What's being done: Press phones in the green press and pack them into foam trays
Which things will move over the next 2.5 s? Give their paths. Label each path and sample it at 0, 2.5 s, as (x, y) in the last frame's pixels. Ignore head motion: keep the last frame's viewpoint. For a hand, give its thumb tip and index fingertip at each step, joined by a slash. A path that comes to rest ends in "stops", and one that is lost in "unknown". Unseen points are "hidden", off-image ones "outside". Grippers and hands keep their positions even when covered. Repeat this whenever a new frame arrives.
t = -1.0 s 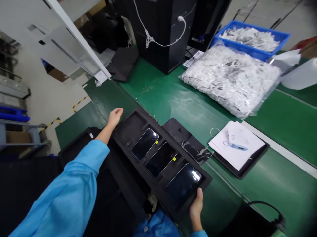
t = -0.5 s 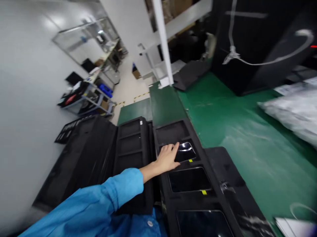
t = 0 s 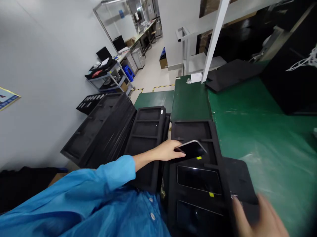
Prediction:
black phone with yellow tag: (191, 149) (65, 168)
left hand: (184, 156)/(180, 154) (52, 173)/(53, 173)
right hand: (228, 188)/(242, 177) (52, 167)/(65, 163)

